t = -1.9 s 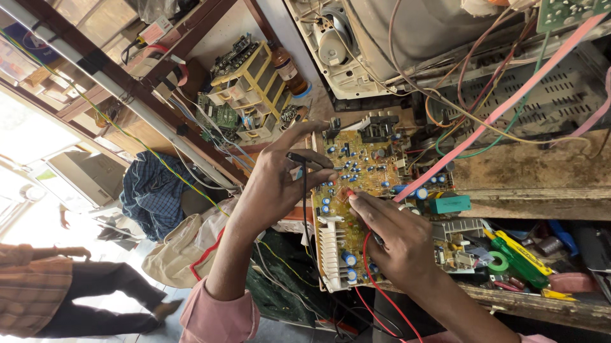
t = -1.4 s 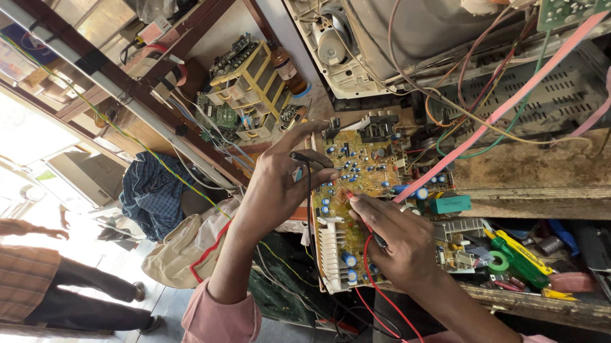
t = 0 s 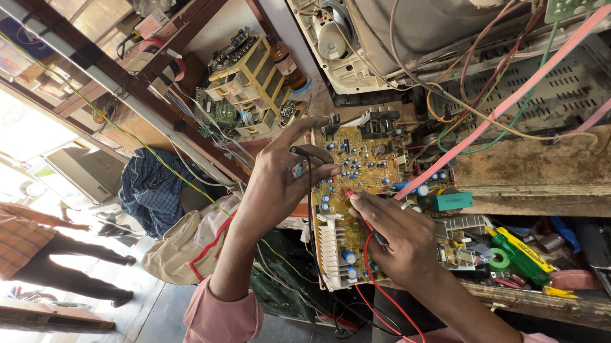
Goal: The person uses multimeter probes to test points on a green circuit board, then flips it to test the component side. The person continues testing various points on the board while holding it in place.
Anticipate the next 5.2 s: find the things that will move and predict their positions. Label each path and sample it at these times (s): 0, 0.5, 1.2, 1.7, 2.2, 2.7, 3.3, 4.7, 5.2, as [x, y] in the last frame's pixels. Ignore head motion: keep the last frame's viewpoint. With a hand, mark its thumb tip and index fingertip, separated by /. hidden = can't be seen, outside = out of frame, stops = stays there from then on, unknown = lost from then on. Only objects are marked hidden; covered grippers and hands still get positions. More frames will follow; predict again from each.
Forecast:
yellow-green circuit board: [382, 189] [381, 189] [381, 189] [384, 184] [434, 150] [462, 138] [423, 164] [385, 189] [385, 189]
red multimeter probe: [366, 216] [365, 216] [376, 217] [398, 211] [454, 187] [463, 183] [451, 200] [373, 221] [372, 221]
black multimeter probe: [304, 152] [302, 157] [321, 158] hidden hidden hidden hidden [304, 170] [305, 167]
left hand: [337, 173]/[328, 161] [336, 175]/[327, 162] [344, 174]/[336, 162] [366, 166]/[360, 146] [429, 117]/[418, 106] [448, 87]/[442, 83] [405, 137]/[401, 117] [330, 184]/[336, 169] [333, 181]/[337, 168]
right hand: [367, 226]/[354, 194] [365, 224]/[354, 195] [372, 215]/[362, 192] [386, 199]/[386, 186] [440, 190]/[439, 190] [444, 178]/[437, 168] [438, 187]/[437, 178] [363, 221]/[361, 201] [365, 223]/[361, 201]

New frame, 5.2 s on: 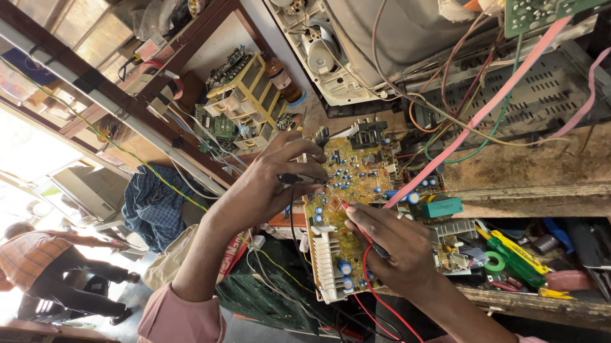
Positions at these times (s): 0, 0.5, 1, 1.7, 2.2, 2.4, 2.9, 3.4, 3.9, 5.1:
yellow-green circuit board: [372, 198] [373, 198] [374, 198] [372, 192] [414, 162] [419, 154] [398, 182] [386, 190] [379, 195] [382, 200]
red multimeter probe: [363, 230] [363, 230] [363, 229] [381, 223] [434, 198] [441, 193] [413, 211] [396, 217] [383, 222] [371, 228]
black multimeter probe: [293, 179] [293, 175] [299, 177] hidden hidden hidden hidden [371, 141] [339, 159] [315, 155]
left hand: [321, 192]/[325, 179] [323, 191]/[326, 177] [322, 192]/[327, 177] [337, 181]/[340, 168] [396, 146]/[392, 112] [410, 141]/[404, 113] [361, 155]/[368, 138] [361, 175]/[358, 157] [340, 180]/[341, 169] [336, 184]/[330, 177]
right hand: [356, 232]/[351, 210] [352, 232]/[349, 210] [362, 234]/[351, 208] [382, 220]/[366, 201] [422, 204]/[416, 189] [433, 196]/[427, 186] [402, 200]/[399, 194] [382, 208]/[380, 195] [372, 217]/[367, 200] [375, 236]/[358, 207]

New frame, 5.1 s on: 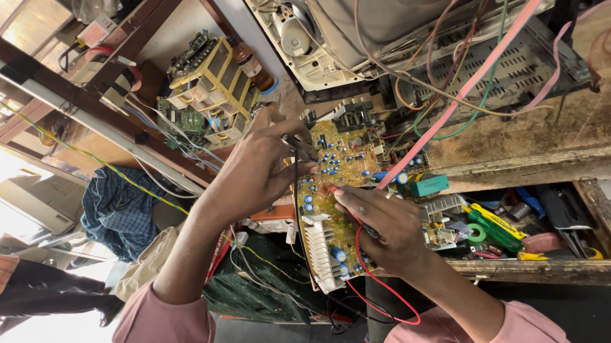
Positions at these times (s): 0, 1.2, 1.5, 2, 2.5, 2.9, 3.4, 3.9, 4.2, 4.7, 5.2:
yellow-green circuit board: [363, 183] [362, 182] [362, 183] [362, 183] [362, 180] [375, 159] [398, 134] [397, 139] [393, 152] [363, 177] [363, 173]
red multimeter probe: [353, 212] [348, 215] [348, 215] [352, 215] [356, 208] [379, 197] [409, 173] [404, 177] [396, 189] [365, 210] [371, 207]
black multimeter probe: [291, 142] [285, 118] [285, 118] [296, 126] [315, 119] [360, 91] hidden hidden hidden [335, 109] [342, 104]
left hand: [315, 171]/[308, 164] [318, 163]/[308, 152] [317, 164]/[306, 152] [319, 167]/[306, 157] [315, 160]/[310, 153] [347, 140]/[335, 115] [391, 109]/[381, 72] [385, 111]/[378, 69] [368, 119]/[365, 92] [327, 153]/[320, 146] [327, 152]/[326, 130]
right hand: [357, 220]/[339, 192] [354, 222]/[336, 195] [352, 222]/[336, 194] [352, 221]/[337, 194] [349, 210]/[342, 190] [366, 188]/[365, 181] [405, 176]/[398, 169] [398, 178]/[395, 174] [384, 181]/[380, 175] [352, 203]/[346, 187] [374, 206]/[352, 184]

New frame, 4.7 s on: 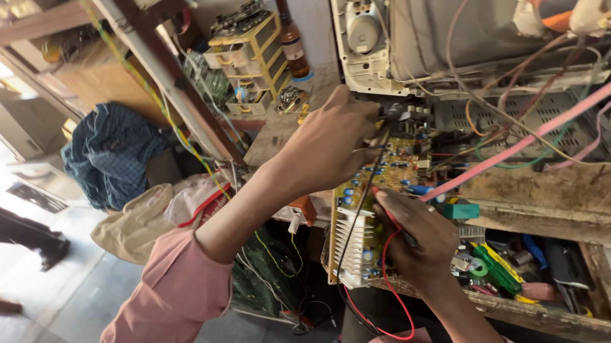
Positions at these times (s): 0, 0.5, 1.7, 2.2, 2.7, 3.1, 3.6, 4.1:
yellow-green circuit board: [399, 187] [396, 183] [414, 177] [404, 186] [405, 189] [403, 201] [393, 202] [402, 193]
red multimeter probe: [393, 218] [395, 218] [417, 215] [396, 216] [403, 230] [437, 289] [412, 195] [395, 238]
black multimeter probe: [392, 113] [397, 111] hidden [395, 113] [343, 148] [304, 155] [302, 155] [297, 156]
left hand: [370, 153]/[363, 145] [367, 153]/[371, 131] [395, 141]/[402, 117] [375, 156]/[364, 148] [366, 152]/[359, 144] [336, 145]/[339, 139] [330, 144]/[334, 138] [326, 144]/[333, 129]
right hand: [379, 209]/[382, 191] [396, 218]/[385, 190] [410, 204]/[406, 192] [383, 208]/[387, 192] [378, 218]/[393, 205] [410, 269]/[416, 246] [398, 204]/[386, 171] [371, 234]/[372, 202]

